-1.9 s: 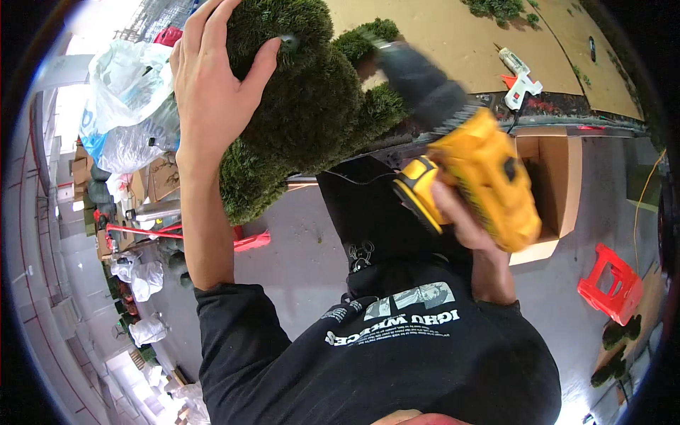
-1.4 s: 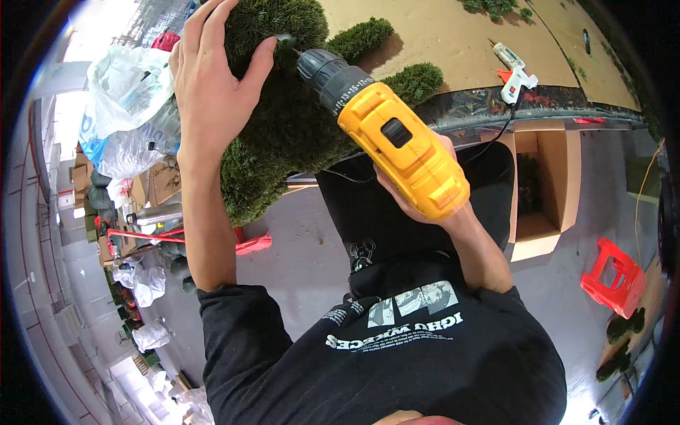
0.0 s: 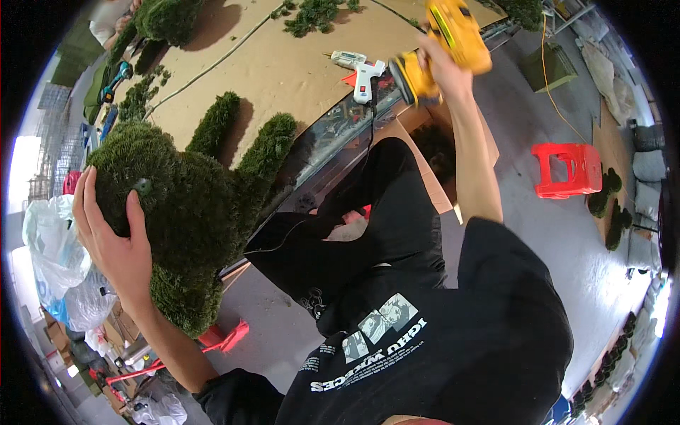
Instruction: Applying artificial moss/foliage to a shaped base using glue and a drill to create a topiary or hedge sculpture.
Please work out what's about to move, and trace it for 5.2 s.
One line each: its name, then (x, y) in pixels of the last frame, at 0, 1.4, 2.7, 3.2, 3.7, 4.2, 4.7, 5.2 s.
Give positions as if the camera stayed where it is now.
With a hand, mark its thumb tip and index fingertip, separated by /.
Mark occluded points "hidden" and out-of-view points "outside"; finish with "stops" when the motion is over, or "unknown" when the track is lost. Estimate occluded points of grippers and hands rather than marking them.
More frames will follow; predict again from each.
yellow cordless drill: (444, 48) (368, 34) stops
white hot glue gun: (361, 72) (361, 72) (367, 68) (368, 72) (229, 185) (213, 191) stops
left hand: (121, 193)/(90, 169) (131, 184)/(97, 158) (130, 183)/(94, 163) (133, 184)/(95, 164) (131, 185)/(96, 162) (129, 187)/(92, 162) unknown
right hand: (412, 45)/(412, 41) (176, 220)/(152, 189) (355, 83)/(380, 88) (366, 113)/(339, 95) (234, 215)/(227, 203) (216, 217)/(218, 204) stops

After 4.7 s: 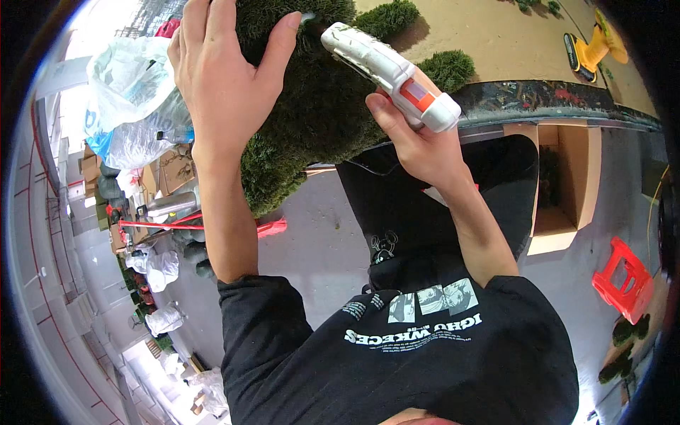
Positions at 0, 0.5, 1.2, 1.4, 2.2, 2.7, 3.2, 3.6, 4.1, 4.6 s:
white hot glue gun: (395, 78) (393, 79) (393, 79) (392, 80) (391, 78) (557, 74) (551, 68) stops
right hand: (367, 104)/(375, 92) (366, 104)/(375, 95) (366, 108)/(376, 99) (366, 107)/(374, 99) (366, 108)/(380, 105) (537, 81)/(532, 81) (549, 81)/(561, 97) (456, 146)/(445, 123) (415, 158)/(417, 123) (415, 179)/(418, 141)

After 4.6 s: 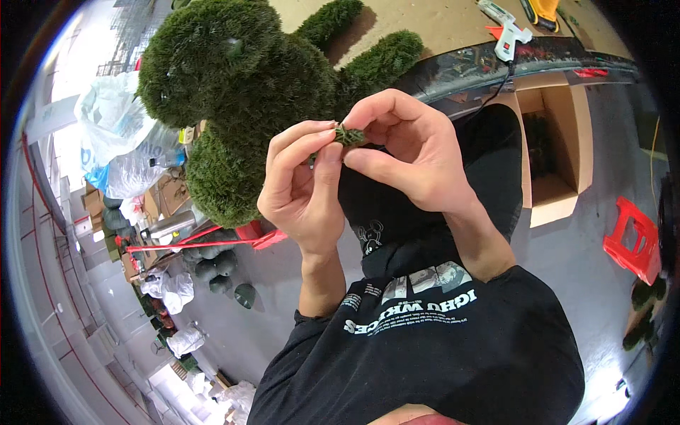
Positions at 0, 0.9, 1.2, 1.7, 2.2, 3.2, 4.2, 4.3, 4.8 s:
small green foliage sprig: (346, 136) (348, 116) (282, 71) (241, 101) (264, 53) (249, 42) (239, 45) (237, 44) hidden
left hand: (334, 147)/(324, 131) (229, 42)/(192, 28) (225, 44)/(197, 28) (231, 47)/(204, 32) (223, 44)/(196, 24) (213, 48)/(171, 19) (212, 48)/(173, 21) (218, 44)/(179, 14) (251, 42)/(180, 18)
right hand: (351, 157)/(346, 121) (359, 125)/(350, 105) (292, 76)/(284, 64) (254, 105)/(245, 91) (268, 57)/(262, 47) (257, 37)/(266, 37) (248, 34)/(265, 32) (250, 34)/(269, 33) (275, 41)/(273, 39)

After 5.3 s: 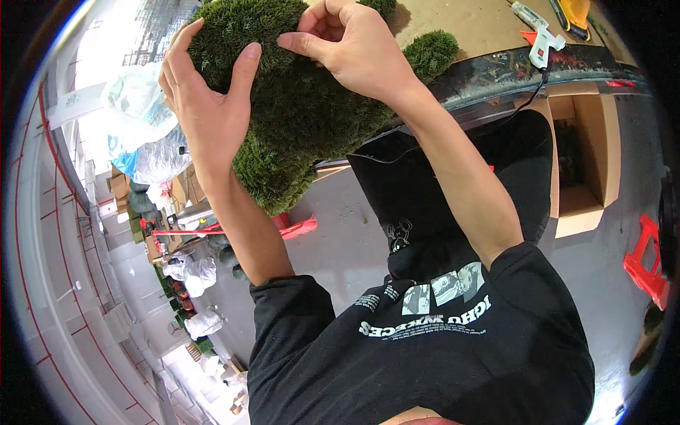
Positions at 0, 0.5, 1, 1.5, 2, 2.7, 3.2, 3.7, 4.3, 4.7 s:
left hand: (260, 48)/(200, 26) (257, 48)/(201, 24) (268, 37)/(197, 28) (268, 36)/(195, 27) (258, 43)/(193, 29) (263, 42)/(278, 23) (258, 39)/(270, 20) (269, 42)/(278, 27) (256, 43)/(269, 18) (261, 67)/(272, 24)
right hand: (283, 37)/(307, 35) (275, 39)/(305, 34) (272, 39)/(303, 26) (290, 36)/(307, 35) (280, 36)/(309, 33) (278, 18)/(306, 28) (278, 28)/(302, 31) (271, 17)/(296, 28) (279, 18)/(303, 31) (283, 35)/(309, 32)

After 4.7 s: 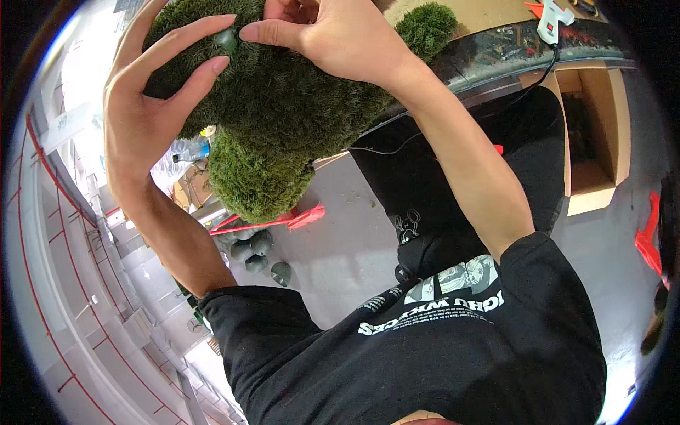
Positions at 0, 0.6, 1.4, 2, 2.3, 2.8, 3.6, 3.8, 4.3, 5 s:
left hand: (228, 73)/(232, 22) (190, 74)/(210, 31) (216, 51)/(233, 15) (214, 53)/(231, 13) (223, 57)/(234, 18) (221, 56)/(234, 18) (220, 58)/(234, 18) (224, 59)/(239, 16) stops
right hand: (247, 32)/(279, 23) (605, 58)/(606, 60) unknown

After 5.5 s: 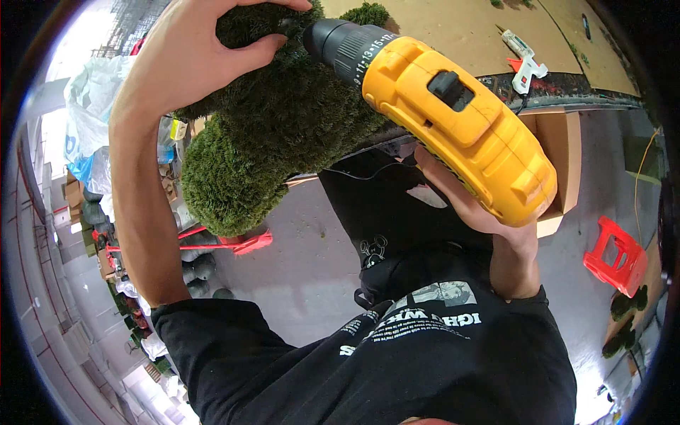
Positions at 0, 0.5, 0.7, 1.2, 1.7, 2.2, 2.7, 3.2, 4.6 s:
yellow cordless drill: (439, 117) (412, 102) (435, 116) (617, 114) (582, 66) (578, 70) stops
white hot glue gun: (525, 62) (525, 62) (525, 62) (525, 62) (525, 62) (525, 62) (540, 69) (447, 92) (386, 81)
left hand: (271, 45)/(307, 6) (259, 31)/(306, 0) (256, 32)/outside (253, 32)/outside (235, 45)/(277, 9) (232, 47)/(275, 11) (248, 35)/(295, 3) (258, 42)/(305, 8) (269, 44)/(309, 6)
right hand: (424, 177)/(425, 140) (400, 158)/(413, 123) (417, 170)/(430, 138) (608, 85)/(603, 72) (572, 31)/(574, 33) (590, 79)/(594, 82) (521, 68)/(524, 85) (426, 136)/(404, 122) (358, 128)/(351, 117)

